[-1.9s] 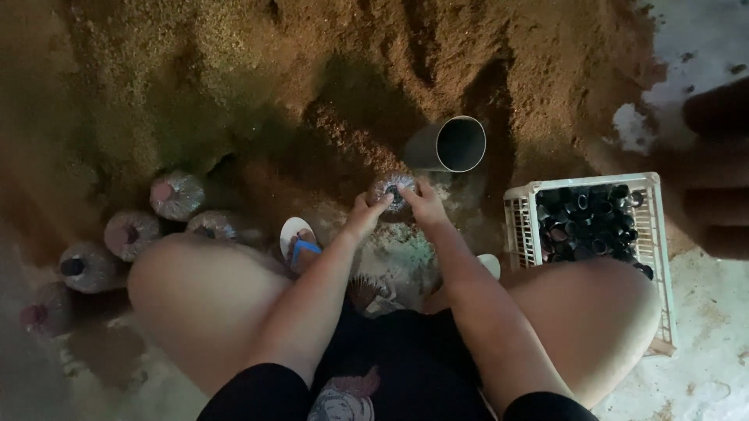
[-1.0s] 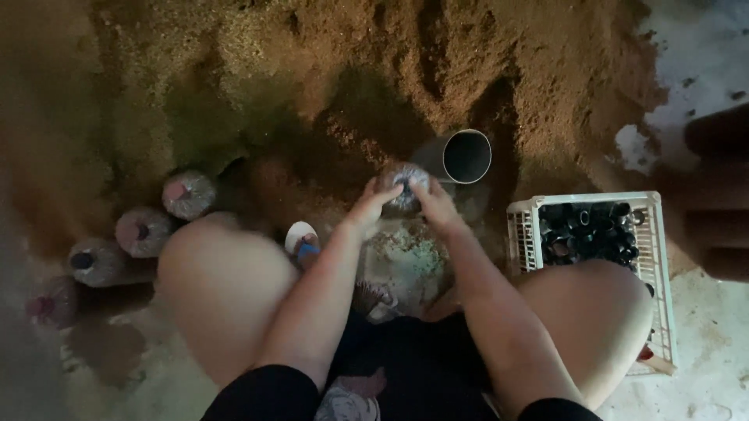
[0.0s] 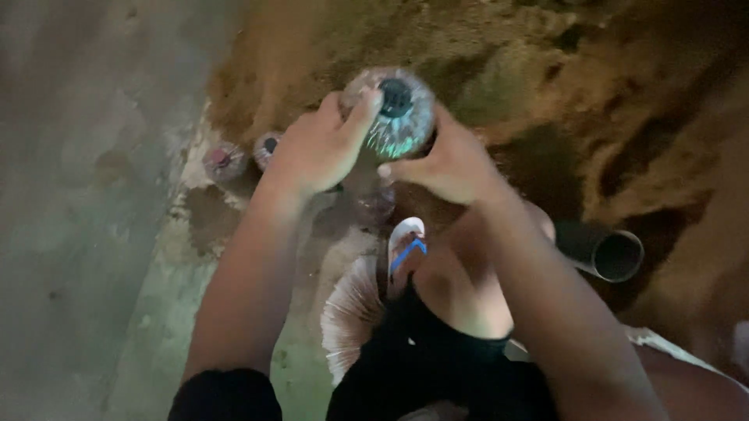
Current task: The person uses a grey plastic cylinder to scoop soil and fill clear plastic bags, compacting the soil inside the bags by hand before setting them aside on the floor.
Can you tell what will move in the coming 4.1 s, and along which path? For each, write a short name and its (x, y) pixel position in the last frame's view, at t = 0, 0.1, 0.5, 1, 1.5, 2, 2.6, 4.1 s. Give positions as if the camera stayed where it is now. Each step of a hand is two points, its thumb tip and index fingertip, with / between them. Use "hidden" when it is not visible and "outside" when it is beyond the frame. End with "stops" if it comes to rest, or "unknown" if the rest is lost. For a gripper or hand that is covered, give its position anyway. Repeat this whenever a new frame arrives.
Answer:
soil-filled bag with black cap: (389, 113) (345, 125) (302, 183) (310, 200) (312, 208) (310, 204) (308, 196) (308, 196)
left hand: (373, 90)/(347, 106) (316, 103)/(304, 121) (280, 176)/(277, 176) (289, 188)/(288, 190) (290, 198)/(288, 195) (286, 211)/(301, 211) (273, 217)/(299, 202) (437, 331)/(434, 308)
right hand: (375, 176)/(408, 111) (327, 180)/(363, 115) (307, 210)/(325, 161) (334, 210)/(319, 181) (332, 202)/(333, 174) (356, 216)/(375, 173) (359, 205)/(376, 186) (444, 331)/(444, 325)

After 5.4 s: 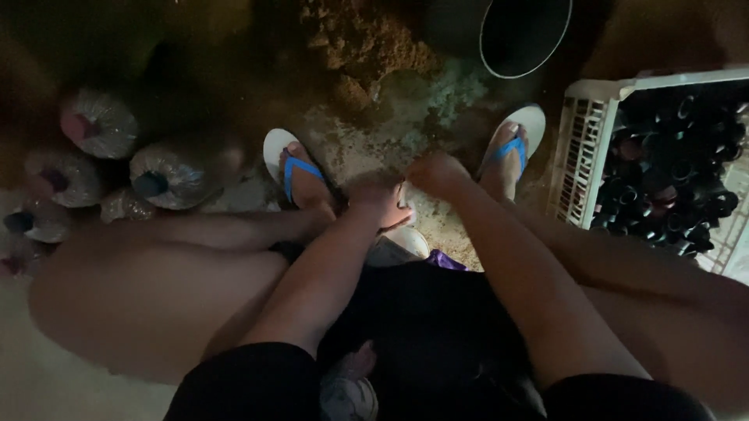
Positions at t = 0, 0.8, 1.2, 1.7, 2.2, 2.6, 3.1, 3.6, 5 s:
clear plastic bag: (403, 194) (408, 188) (435, 147) (456, 123) (497, 94) (431, 85) (388, 186) (331, 152) (300, 21)
left hand: (418, 204)/(396, 186) (395, 197)/(388, 198) (382, 201)/(380, 200) (396, 200)/(391, 186) (401, 181)/(395, 150) (411, 82)/(408, 81) (289, 131)/(309, 127) (272, 101)/(303, 76) outside
right hand: (411, 178)/(407, 177) (420, 163)/(428, 171) (414, 172)/(419, 176) (410, 169)/(410, 178) (423, 160)/(422, 165) (420, 95)/(427, 71) (429, 106)/(470, 66) (365, 75)/(369, 48) outside

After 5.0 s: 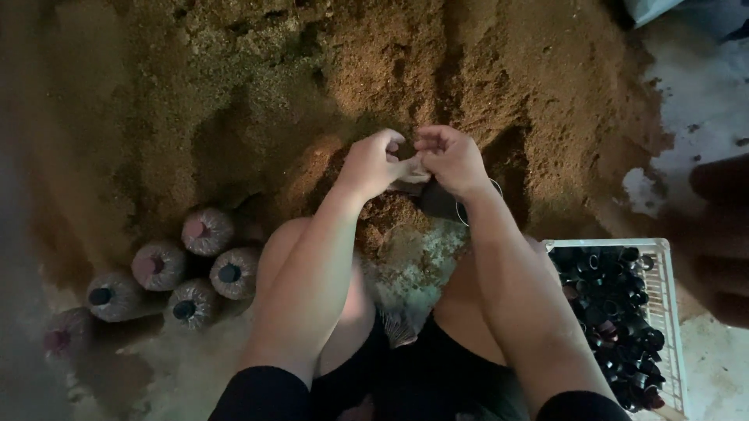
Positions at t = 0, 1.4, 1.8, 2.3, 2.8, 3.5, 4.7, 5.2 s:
grey plastic cylinder: (448, 201) (448, 201) (461, 184) (481, 186) (479, 198) (453, 229) (439, 221) (442, 228)
clear plastic bag: (408, 178) (408, 184) (408, 150) (421, 148) (437, 145) (425, 158) (382, 161) (373, 146)
left hand: (420, 160)/(398, 141) (403, 165)/(410, 174) (400, 160)/(390, 155) (418, 177)/(418, 174) (440, 159)/(430, 154) (421, 187)/(419, 178) (377, 179)/(366, 169) (391, 170)/(385, 164)
right hand: (427, 159)/(420, 132) (419, 159)/(418, 159) (494, 151)/(487, 169) (497, 201)/(482, 211) (514, 191)/(488, 190) (471, 199)/(462, 206) (462, 209)/(463, 185) (426, 239)/(449, 166)

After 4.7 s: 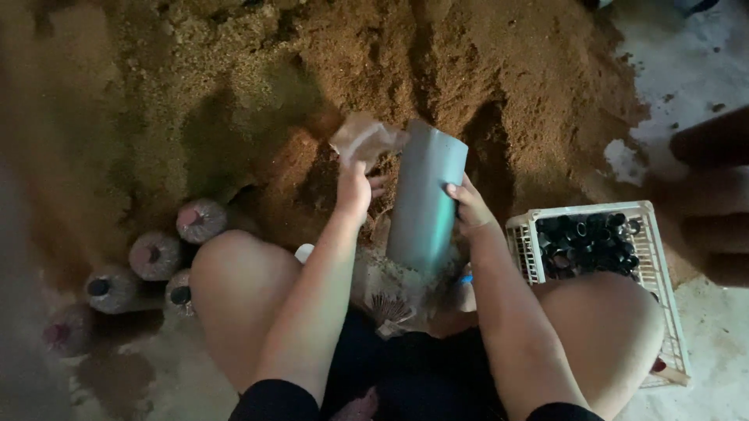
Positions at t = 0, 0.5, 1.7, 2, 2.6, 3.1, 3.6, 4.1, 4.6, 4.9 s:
grey plastic cylinder: (426, 199) (427, 205) (430, 203) (425, 210) (424, 199) (413, 178) (410, 175) (414, 181) (413, 185) (410, 186)
clear plastic bag: (366, 140) (356, 124) (371, 141) (378, 133) (387, 85) (382, 49) (374, 41) (377, 42) (368, 58) (362, 57)
left hand: (361, 158)/(350, 149) (374, 148)/(369, 142) (414, 172)/(376, 156) (428, 179)/(384, 147) (436, 168)/(396, 93) (416, 167)/(394, 114) (429, 153)/(369, 111) (376, 124)/(368, 110) (372, 140)/(375, 126) (389, 158)/(386, 124)
right hand: (450, 186)/(450, 162) (413, 216)/(434, 141) (409, 209)/(443, 152) (416, 195)/(439, 153) (417, 177)/(423, 103) (417, 169)/(442, 98) (407, 152)/(434, 102) (442, 140)/(443, 99) (429, 148)/(431, 105) (416, 158)/(429, 106)

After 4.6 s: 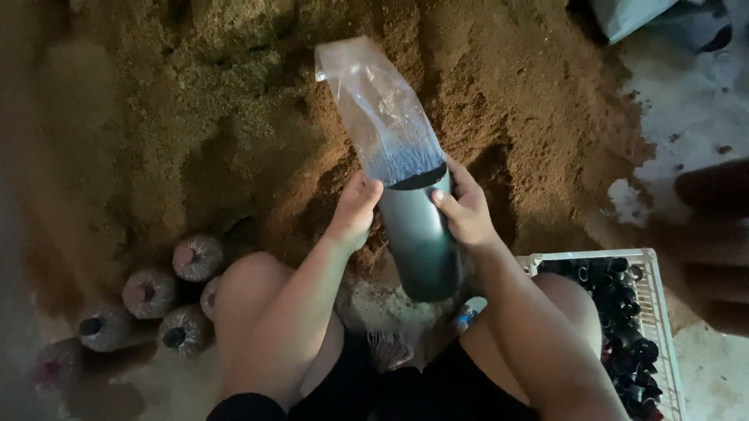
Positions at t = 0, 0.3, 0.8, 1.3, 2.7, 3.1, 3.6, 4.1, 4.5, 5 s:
grey plastic cylinder: (419, 228) (416, 230) (415, 229) (418, 228) (423, 227) (422, 224) (425, 219) (429, 215) (423, 215) (422, 222)
clear plastic bag: (380, 110) (375, 110) (374, 104) (375, 103) (393, 91) (387, 90) (392, 87) (464, 80) (456, 83) (454, 88)
left hand: (381, 184)/(384, 170) (397, 203)/(395, 170) (402, 208)/(392, 167) (424, 194)/(385, 160) (439, 182)/(384, 156) (442, 183)/(385, 158) (443, 184)/(385, 152) (455, 221)/(397, 160) (441, 224)/(386, 165) (443, 227)/(387, 167)
right hand: (435, 194)/(438, 153) (423, 204)/(436, 155) (407, 224)/(443, 161) (405, 216)/(445, 164) (400, 214)/(453, 159) (407, 209)/(450, 164) (408, 205)/(457, 160) (454, 161)/(501, 137) (417, 173)/(482, 139) (417, 176)/(466, 128)

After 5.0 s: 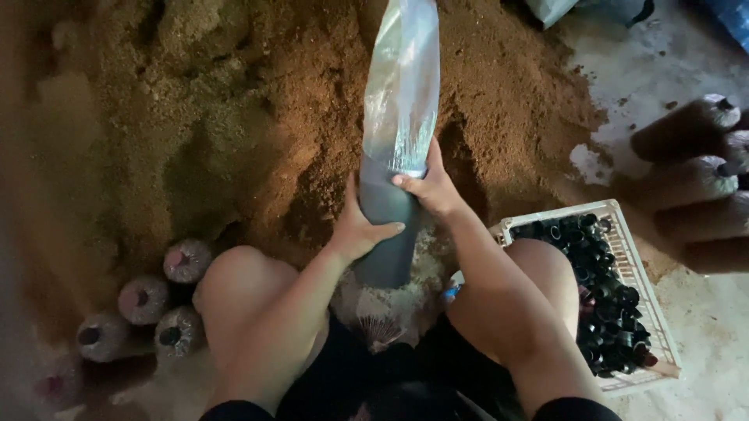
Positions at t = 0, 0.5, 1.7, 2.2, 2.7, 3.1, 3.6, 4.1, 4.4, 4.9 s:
grey plastic cylinder: (390, 219) (359, 207) (378, 280) (382, 268) (361, 246) (351, 229) (358, 206) (382, 209) (389, 204) (380, 201)
clear plastic bag: (401, 87) (415, 126) (422, 336) (415, 335) (386, 328) (369, 312) (371, 314) (375, 320) (371, 315) (379, 298)
left hand: (408, 220)/(352, 170) (372, 232)/(334, 173) (404, 324)/(373, 327) (407, 297)/(387, 297) (377, 258)/(348, 276) (368, 242)/(342, 252) (382, 231)/(340, 217) (392, 256)/(338, 218) (404, 262)/(350, 211) (397, 262)/(346, 215)
right hand: (376, 174)/(421, 124) (382, 203)/(408, 156) (389, 310)/(403, 290) (392, 291)/(407, 281) (353, 254)/(381, 254) (343, 234)/(365, 243) (366, 202)/(373, 209) (415, 196)/(397, 203) (420, 201)/(402, 197) (415, 202)/(395, 206)

